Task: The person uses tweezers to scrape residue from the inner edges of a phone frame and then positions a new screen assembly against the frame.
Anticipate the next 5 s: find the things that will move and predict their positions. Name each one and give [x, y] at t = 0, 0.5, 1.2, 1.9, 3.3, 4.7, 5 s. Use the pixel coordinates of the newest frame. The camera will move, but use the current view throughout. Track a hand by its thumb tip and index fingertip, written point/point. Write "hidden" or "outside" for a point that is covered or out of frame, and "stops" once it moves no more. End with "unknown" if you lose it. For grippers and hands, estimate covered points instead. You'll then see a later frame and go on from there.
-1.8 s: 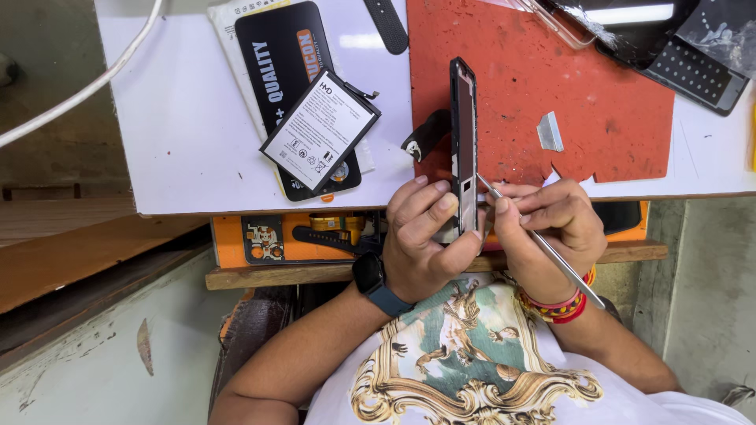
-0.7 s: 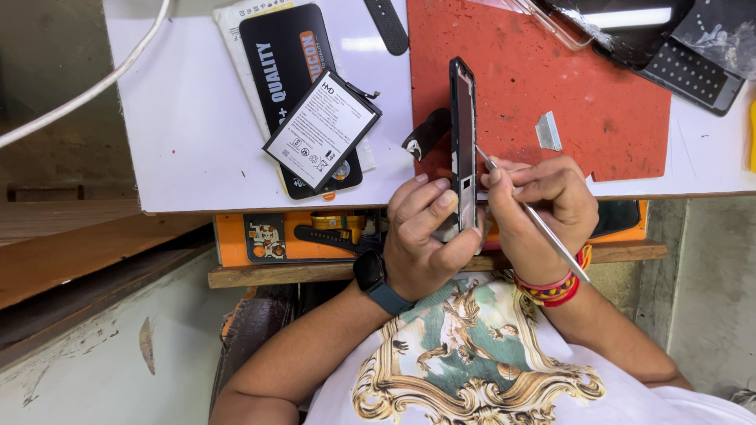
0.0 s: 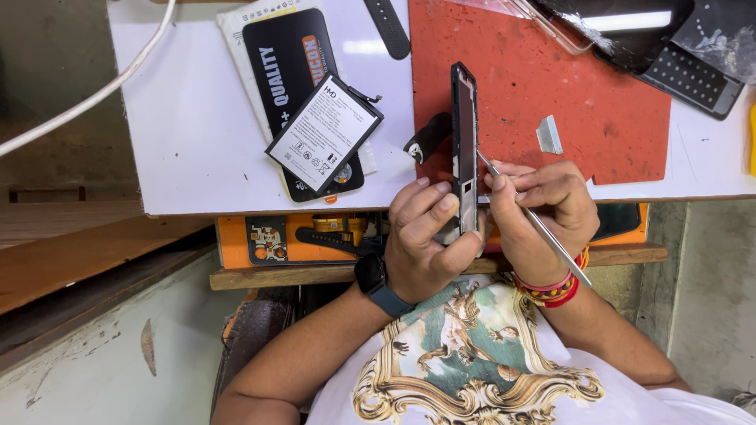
black phone frame with silver inner plate: [464, 151] [463, 150] [462, 149] [462, 151] [468, 136] [443, 145] [443, 147]
metal tweezers: [535, 220] [531, 216] [524, 209] [539, 206] [633, 231] [527, 262] [521, 272]
left hand: [479, 216]/[474, 237] [476, 214]/[472, 235] [476, 217]/[472, 236] [478, 217]/[472, 236] [474, 223]/[488, 224] [464, 219]/[458, 222] [466, 219]/[454, 222]
right hand: [499, 179]/[525, 200] [495, 175]/[522, 196] [491, 169]/[516, 191] [501, 163]/[526, 182] [603, 177]/[632, 205] [480, 225]/[508, 244] [479, 234]/[507, 250]

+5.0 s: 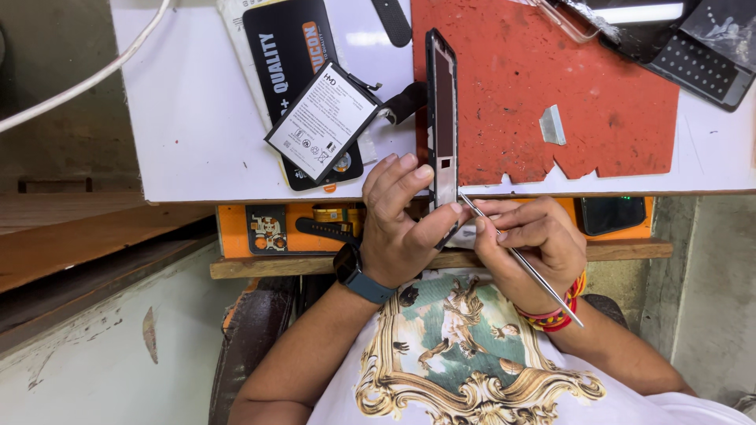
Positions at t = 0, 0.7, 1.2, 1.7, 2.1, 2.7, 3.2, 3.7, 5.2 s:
metal tweezers: [521, 260] [536, 235] [521, 252] [574, 251] [529, 251] [593, 256] [558, 271] [549, 270] [542, 245]
left hand: [467, 208]/[453, 208] [467, 210]/[446, 210] [469, 204]/[446, 207] [474, 207]/[447, 209] [472, 207]/[448, 208] [485, 215]/[453, 203] [485, 214]/[460, 201] [484, 209]/[456, 201] [473, 201]/[451, 201]
right hand: [479, 223]/[508, 238] [495, 203]/[520, 218] [483, 212]/[507, 230] [552, 194]/[573, 226] [497, 214]/[517, 220] [550, 212]/[580, 223] [506, 235]/[529, 246] [497, 236]/[523, 247] [487, 208]/[508, 226]

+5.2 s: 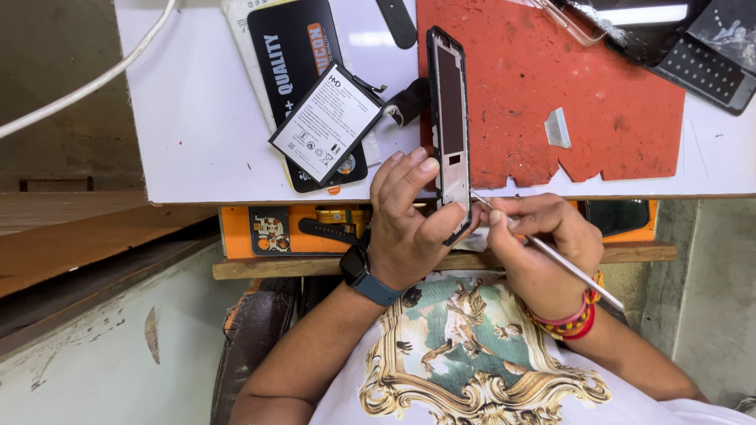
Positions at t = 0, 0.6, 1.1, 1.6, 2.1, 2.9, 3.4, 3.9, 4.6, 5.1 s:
metal tweezers: [548, 250] [547, 235] [544, 216] [539, 203] [542, 192] [536, 181] [533, 187] [528, 164] [531, 118] [534, 118]
right hand: [493, 213]/[514, 231] [492, 198]/[514, 214] [494, 179]/[515, 194] [491, 165]/[511, 180] [491, 153]/[511, 168] [487, 140]/[509, 155] [484, 145]/[506, 160] [485, 124]/[502, 143] [483, 81]/[501, 97] [489, 84]/[501, 98]

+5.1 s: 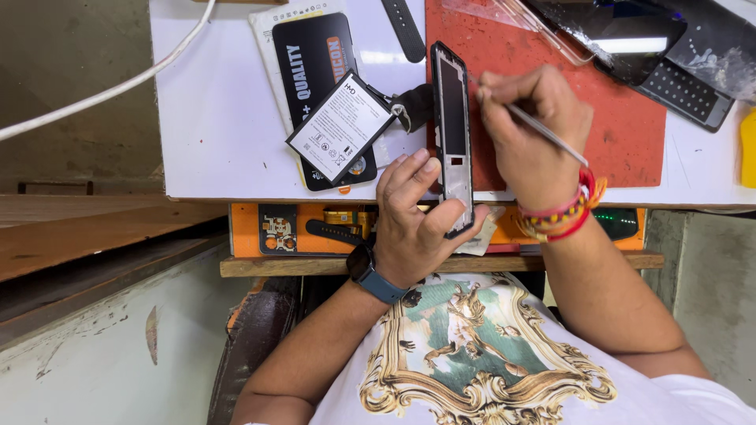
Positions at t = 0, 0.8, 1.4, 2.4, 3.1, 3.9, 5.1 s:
black phone frame with silver inner plate: [452, 139] [449, 141] [442, 166] [452, 163] [459, 164] [433, 172] [452, 174]
metal tweezers: [529, 120] [527, 117] [548, 149] [548, 153] [515, 168] [533, 150] [575, 173]
left hand: [483, 207]/[456, 204] [479, 208]/[451, 203] [497, 245]/[422, 206] [498, 239]/[441, 214] [498, 232]/[452, 219] [472, 237]/[400, 192] [484, 254]/[433, 205]
right hand: [489, 90]/[500, 102] [484, 84]/[499, 94] [495, 116]/[513, 124] [499, 117]/[520, 133] [484, 125]/[493, 137] [499, 133]/[497, 112] [520, 143]/[542, 155]

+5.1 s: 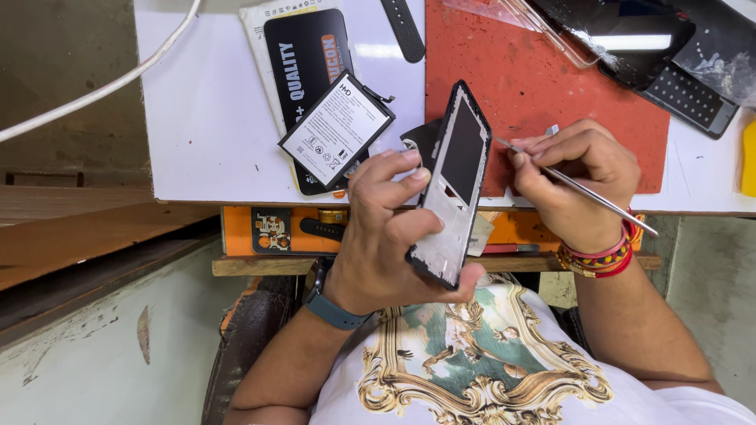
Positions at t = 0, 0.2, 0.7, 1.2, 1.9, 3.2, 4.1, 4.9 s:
black phone frame with silver inner plate: [452, 187] [455, 187] [430, 176] [426, 174] [427, 187] [429, 189] [433, 180] [440, 183]
metal tweezers: [574, 185] [570, 186] [568, 176] [577, 175] [564, 162] [550, 139] [594, 128] [613, 172]
left hand: [481, 267]/[432, 219] [485, 267]/[439, 226] [461, 243]/[393, 187] [449, 235]/[385, 181] [453, 250]/[389, 190] [454, 249]/[389, 191] [401, 220]/[375, 154] [399, 189]/[372, 158]
right hand: [520, 153]/[541, 166] [515, 152]/[538, 166] [513, 143]/[534, 158] [518, 142]/[538, 155] [500, 132]/[523, 144] [489, 116]/[511, 117] [527, 132]/[548, 131] [546, 169]/[569, 173]

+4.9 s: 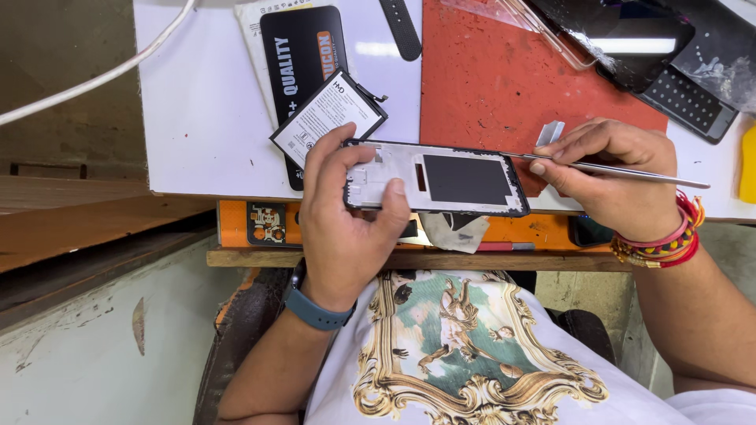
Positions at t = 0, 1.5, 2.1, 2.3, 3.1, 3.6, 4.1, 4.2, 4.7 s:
black phone frame with silver inner plate: [435, 178] [435, 198] [436, 199] [433, 201] [427, 207] stops
metal tweezers: [606, 170] [593, 152] [603, 138] [563, 149] [550, 152] [488, 157] [447, 171] [453, 179] [448, 189]
left hand: [394, 184]/[367, 153] [380, 212]/[371, 198] [378, 220]/[374, 205] [377, 219]/[373, 204] [378, 227]/[372, 204] stops
right hand: [540, 167]/[563, 170] [523, 158]/[551, 156] [518, 154]/[539, 152] [503, 165]/[522, 160] [488, 170]/[505, 165] [429, 182]/[434, 176] [401, 194]/[410, 186] [407, 199]/[409, 191] [405, 204]/[406, 195]

